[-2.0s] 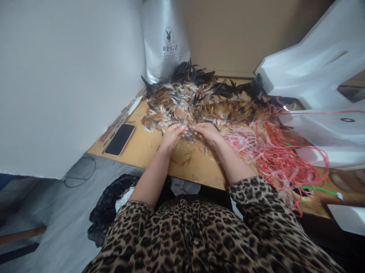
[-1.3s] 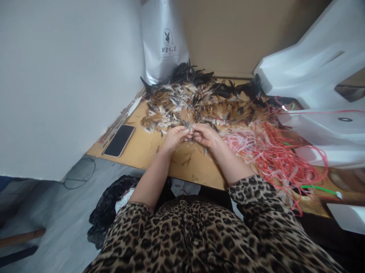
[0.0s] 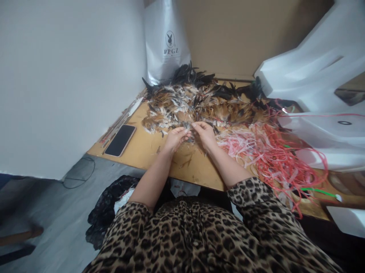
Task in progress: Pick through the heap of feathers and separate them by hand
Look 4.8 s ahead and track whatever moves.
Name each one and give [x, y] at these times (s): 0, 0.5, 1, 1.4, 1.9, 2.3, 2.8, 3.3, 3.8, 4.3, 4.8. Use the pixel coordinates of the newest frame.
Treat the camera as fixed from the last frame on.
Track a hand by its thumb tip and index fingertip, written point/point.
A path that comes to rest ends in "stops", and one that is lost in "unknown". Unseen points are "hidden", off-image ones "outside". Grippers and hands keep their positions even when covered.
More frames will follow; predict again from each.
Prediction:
small bunch of brown and grey feathers: [187, 126] [181, 125] [187, 128] [188, 128] [185, 125] [184, 127] [177, 122] [177, 123] [178, 122] [179, 122] [183, 124]
left hand: [189, 131]/[188, 130] [183, 128]/[183, 127] [191, 134]/[191, 134] [193, 137]/[193, 138] [186, 130]/[186, 129] [187, 130]/[187, 131] [180, 125]/[180, 125] [178, 125]/[178, 125] [179, 125]/[179, 125] [180, 126]/[180, 126] [185, 128]/[184, 129]
right hand: [193, 124]/[193, 126] [194, 124]/[194, 126] [189, 129]/[190, 129] [189, 130]/[189, 132] [188, 129]/[188, 131] [185, 133]/[184, 137] [194, 128]/[192, 129] [189, 136]/[188, 136] [192, 134]/[192, 135] [190, 134]/[190, 136] [192, 128]/[194, 128]

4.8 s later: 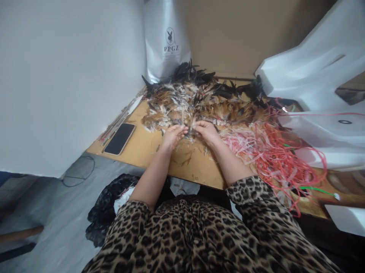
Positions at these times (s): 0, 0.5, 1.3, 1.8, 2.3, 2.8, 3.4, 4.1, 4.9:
left hand: [185, 126]/[184, 127] [188, 128]/[188, 130] [187, 129]/[187, 129] [188, 129]/[188, 130] [188, 129]/[189, 129] [190, 131]/[190, 132] [180, 123]/[181, 124] [185, 126]/[185, 127] [190, 130]/[189, 133]

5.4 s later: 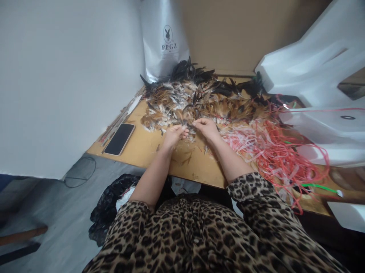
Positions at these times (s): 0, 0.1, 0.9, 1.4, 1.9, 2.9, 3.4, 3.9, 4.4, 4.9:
right hand: [193, 124]/[193, 125] [195, 124]/[194, 125] [192, 132]/[193, 133] [191, 125]/[191, 126] [191, 123]/[191, 126] [190, 125]/[189, 126] [192, 130]/[190, 129] [193, 126]/[194, 127] [194, 123]/[195, 123] [191, 126]/[191, 126]

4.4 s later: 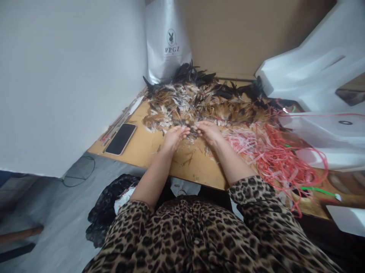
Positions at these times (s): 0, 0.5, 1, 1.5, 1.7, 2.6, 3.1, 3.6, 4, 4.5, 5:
left hand: [186, 127]/[186, 128] [188, 130]/[189, 130] [188, 130]/[189, 130] [187, 129]/[188, 130] [187, 128]/[187, 129] [189, 128]/[188, 130] [192, 132]/[192, 132] [189, 130]/[189, 131] [190, 130]/[189, 131] [192, 131]/[191, 132] [187, 129]/[188, 130]
right hand: [196, 125]/[196, 125] [192, 128]/[192, 128] [191, 130]/[190, 132] [195, 124]/[196, 125] [193, 126]/[195, 126] [194, 126]/[196, 126] [192, 129]/[193, 129] [191, 128]/[193, 129] [190, 129]/[193, 128] [191, 128]/[194, 130] [190, 128]/[191, 128]

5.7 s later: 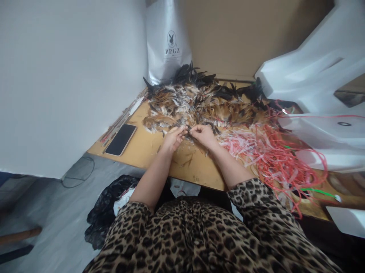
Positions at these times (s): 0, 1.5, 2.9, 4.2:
left hand: [184, 127]/[184, 126] [194, 133]/[194, 135] [194, 134]/[195, 134] [189, 131]/[191, 130]

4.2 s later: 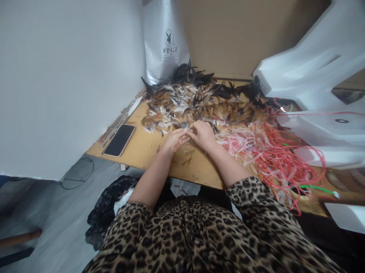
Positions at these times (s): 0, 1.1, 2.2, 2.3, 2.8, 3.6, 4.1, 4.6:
small bunch of brown and grey feathers: [185, 127] [178, 124] [187, 126] stops
left hand: [187, 130]/[190, 130] [178, 124]/[179, 124] [187, 130]/[188, 129] stops
right hand: [187, 132]/[190, 130] [196, 131]/[195, 131] [190, 127]/[190, 127] stops

